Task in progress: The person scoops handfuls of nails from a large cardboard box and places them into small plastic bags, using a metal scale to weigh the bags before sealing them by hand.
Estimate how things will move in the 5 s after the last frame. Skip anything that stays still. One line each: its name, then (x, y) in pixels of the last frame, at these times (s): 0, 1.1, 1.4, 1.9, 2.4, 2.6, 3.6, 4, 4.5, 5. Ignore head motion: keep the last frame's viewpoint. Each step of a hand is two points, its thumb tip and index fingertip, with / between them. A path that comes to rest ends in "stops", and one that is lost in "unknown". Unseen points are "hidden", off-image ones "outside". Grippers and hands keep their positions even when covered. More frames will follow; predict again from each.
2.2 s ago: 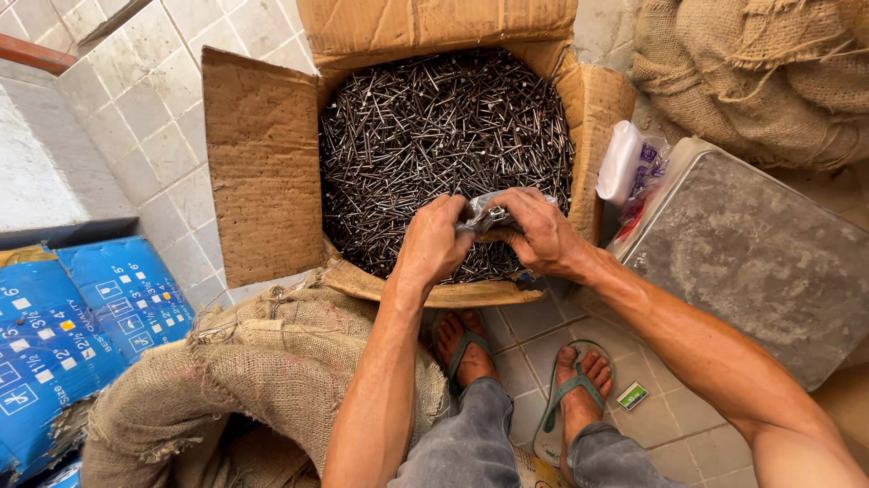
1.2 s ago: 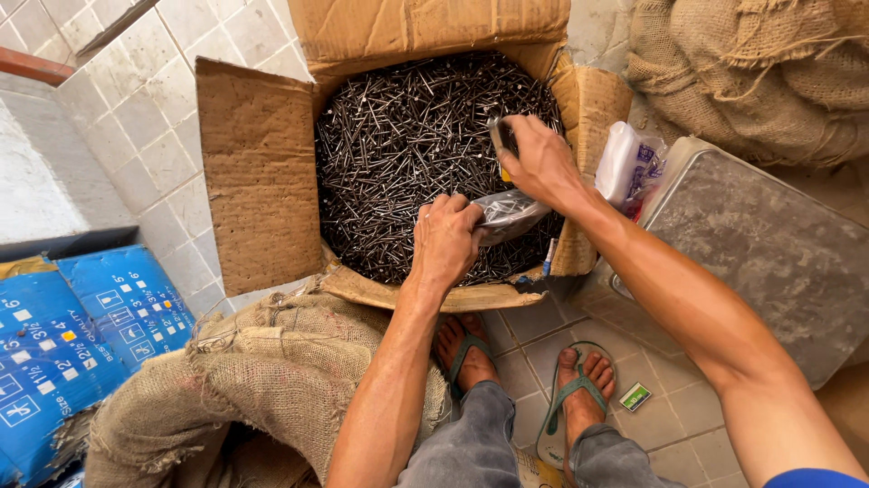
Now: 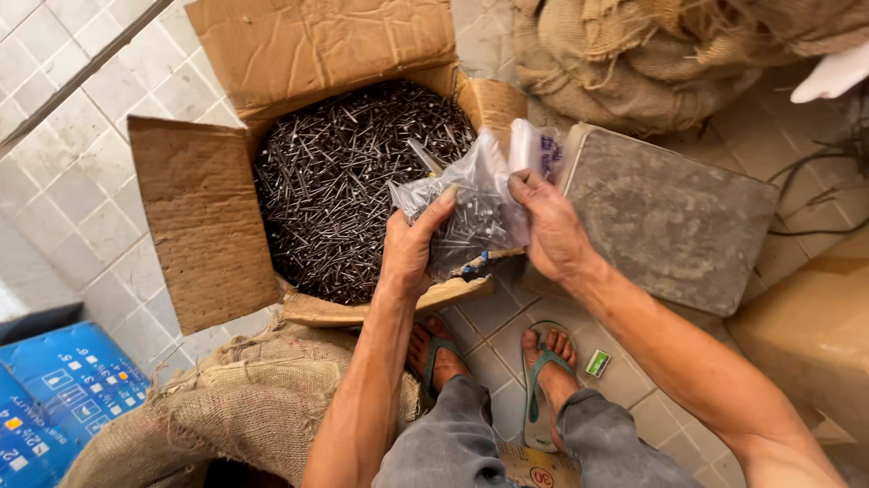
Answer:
filled clear plastic bag of nails: (464, 214) (805, 337) outside outside hidden hidden hidden hidden hidden hidden
small translucent plastic bag: hidden hidden hidden hidden hidden hidden (535, 168) (470, 250) (380, 216) (358, 215)
left hand: (462, 195)/(460, 203) (504, 279)/(499, 249) (490, 260)/(485, 246) (466, 256)/(463, 255) (482, 258)/(472, 256) (470, 244)/(460, 238) (543, 237)/(539, 186) (458, 268)/(447, 160) (380, 209)/(373, 219) (357, 218)/(359, 193)
right hand: (514, 188)/(512, 193) (808, 373)/(819, 344) outside outside outside (567, 205)/(571, 196) (562, 193)/(553, 199) (517, 216)/(514, 199) (395, 210)/(382, 172) (383, 200)/(379, 202)

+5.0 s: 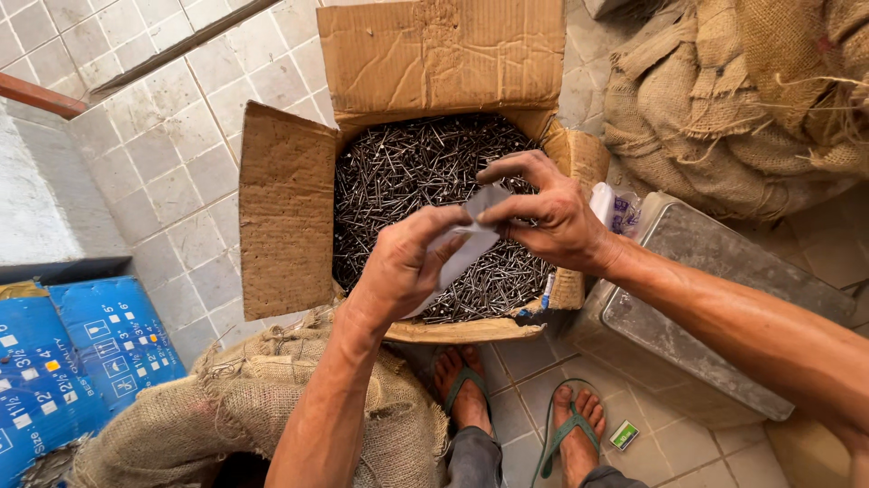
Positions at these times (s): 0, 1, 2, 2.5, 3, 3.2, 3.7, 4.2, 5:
small translucent plastic bag: (464, 241) (433, 234) (417, 223) (411, 216) (434, 221) (438, 225) (432, 222) (400, 230) (393, 223)
handful of nails: hidden hidden hidden hidden hidden hidden (453, 164) (462, 194) (451, 215)
left hand: (465, 245)/(477, 222) (419, 249)/(411, 243) (389, 243)/(388, 222) (385, 237)/(388, 217) (433, 232)/(418, 209) (443, 237)/(425, 210) (433, 245)/(419, 204) (446, 238)/(432, 195) (434, 241)/(439, 192)
right hand: (490, 232)/(486, 233) (467, 184)/(456, 150) (445, 192)/(431, 141) (452, 180)/(429, 144) (457, 173)/(432, 151) (450, 161)/(427, 144) (473, 179)/(455, 161) (468, 214)/(467, 186) (466, 217)/(443, 201)

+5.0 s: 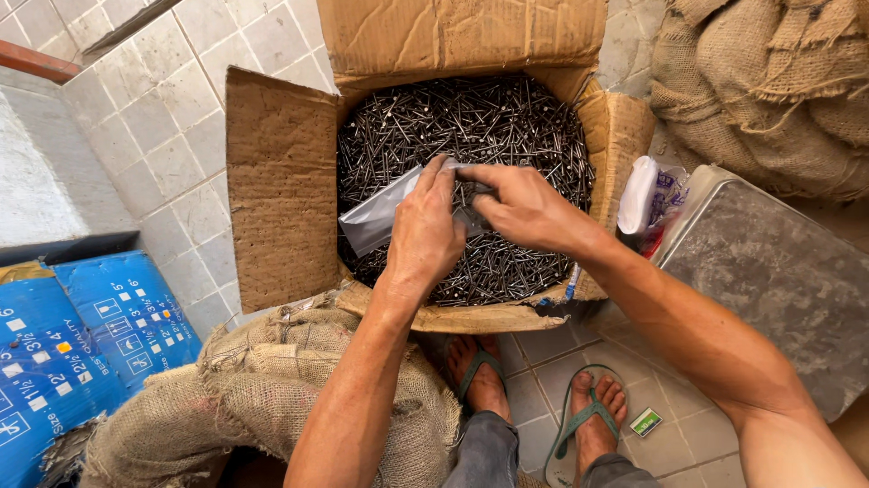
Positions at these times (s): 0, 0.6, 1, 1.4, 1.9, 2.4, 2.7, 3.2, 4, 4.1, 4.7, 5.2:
small translucent plastic bag: (401, 206) (433, 192) (437, 192) (435, 191) (435, 193) (438, 192) (437, 194) (437, 193) (434, 192) (436, 195) (440, 194) (394, 204)
handful of nails: hidden hidden hidden hidden hidden hidden hidden hidden hidden hidden (512, 234) (474, 191)
left hand: (447, 226)/(453, 170) (419, 217)/(416, 156) (421, 217)/(418, 158) (422, 217)/(420, 159) (421, 219)/(421, 158) (421, 220)/(423, 160) (421, 222)/(423, 162) (419, 222)/(421, 162) (419, 222)/(421, 160) (420, 223)/(422, 162) (424, 224)/(430, 163) (437, 230)/(443, 167)
right hand: (483, 202)/(457, 181) (467, 304)/(445, 226) (469, 306)/(448, 243) (466, 294)/(454, 226) (505, 235)/(460, 221) (484, 214)/(448, 214) (474, 224)/(451, 225) (471, 224)/(455, 220) (475, 233)/(444, 223) (476, 229)/(446, 223) (509, 255)/(505, 243) (455, 216)/(461, 182)

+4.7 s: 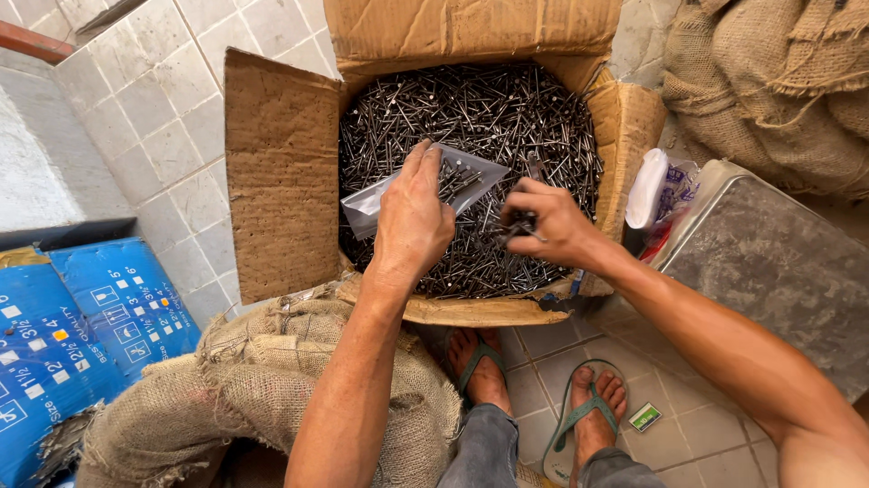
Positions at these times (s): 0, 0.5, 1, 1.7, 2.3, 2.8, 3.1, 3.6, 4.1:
small translucent plastic bag: (445, 184) (398, 194) (399, 194) (444, 183) stops
handful of nails: (517, 226) (480, 182) (464, 183) hidden hidden hidden hidden hidden hidden
right hand: (513, 248)/(509, 236) (461, 208)/(467, 172) (481, 209)/(449, 188) (479, 285)/(460, 221) (485, 274)/(458, 230) (475, 271)/(450, 228) (479, 268)/(452, 227) (479, 269)/(454, 230) (485, 268)/(465, 240)

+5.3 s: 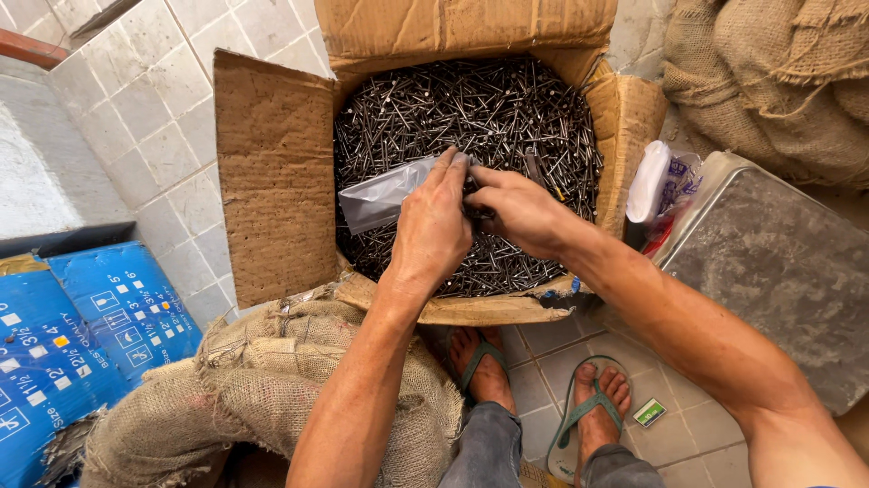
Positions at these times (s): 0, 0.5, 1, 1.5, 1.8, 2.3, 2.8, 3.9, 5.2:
small translucent plastic bag: (401, 192) (396, 192) (443, 183) (390, 202) (380, 211) (445, 208) (426, 195) (413, 193) (418, 200)
left hand: (450, 221)/(465, 163) (446, 222)/(461, 156) (431, 217)/(444, 156) (352, 251)/(371, 176) (344, 258)/(344, 181) (416, 251)/(427, 166) (375, 240)/(392, 166) (376, 231)/(384, 156) (428, 236)/(436, 163)
right hand: (463, 205)/(451, 172) (485, 202)/(452, 156) (499, 189)/(491, 195) (450, 216)/(430, 228) (451, 204)/(452, 185) (484, 294)/(471, 223) (490, 271)/(478, 221) (509, 239)/(490, 216) (491, 214)/(485, 160)

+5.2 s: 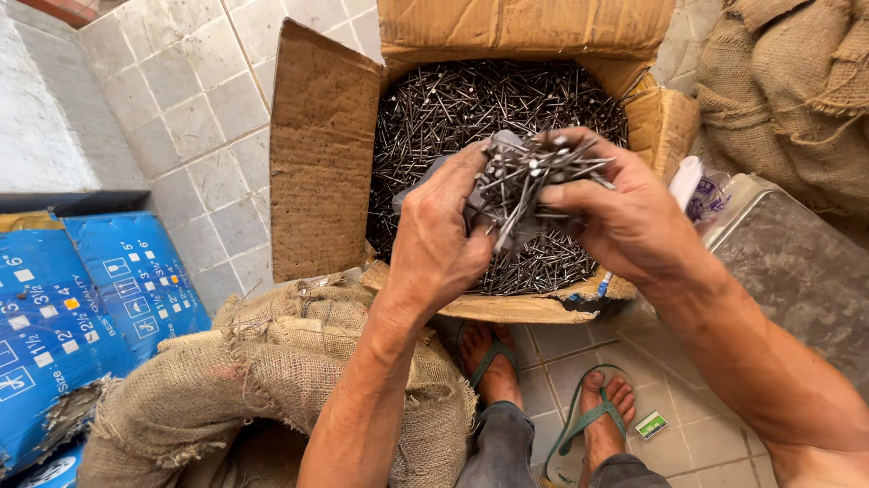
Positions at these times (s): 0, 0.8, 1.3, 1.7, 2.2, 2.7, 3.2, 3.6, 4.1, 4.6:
small translucent plastic bag: (482, 183) (484, 184) (478, 175) (480, 174) (486, 173) (488, 176) (492, 175) (493, 175) (491, 175) (500, 187)
handful of nails: hidden hidden hidden hidden hidden hidden hidden (508, 264) (523, 174) (490, 180)
left hand: (486, 220)/(505, 147) (463, 216)/(474, 137) (445, 206)/(450, 130) (447, 205)/(453, 131) (451, 209)/(459, 133) (451, 209)/(458, 133) (452, 208)/(463, 137) (455, 213)/(468, 139) (469, 218)/(486, 141) (471, 215)/(492, 145)
right hand: (551, 204)/(547, 151) (548, 203)/(528, 179) (462, 286)/(481, 229) (474, 282)/(480, 223) (464, 283)/(479, 226) (471, 278)/(480, 244) (486, 284)/(479, 253) (519, 283)/(505, 261) (516, 210)/(529, 163) (541, 197)/(498, 167)

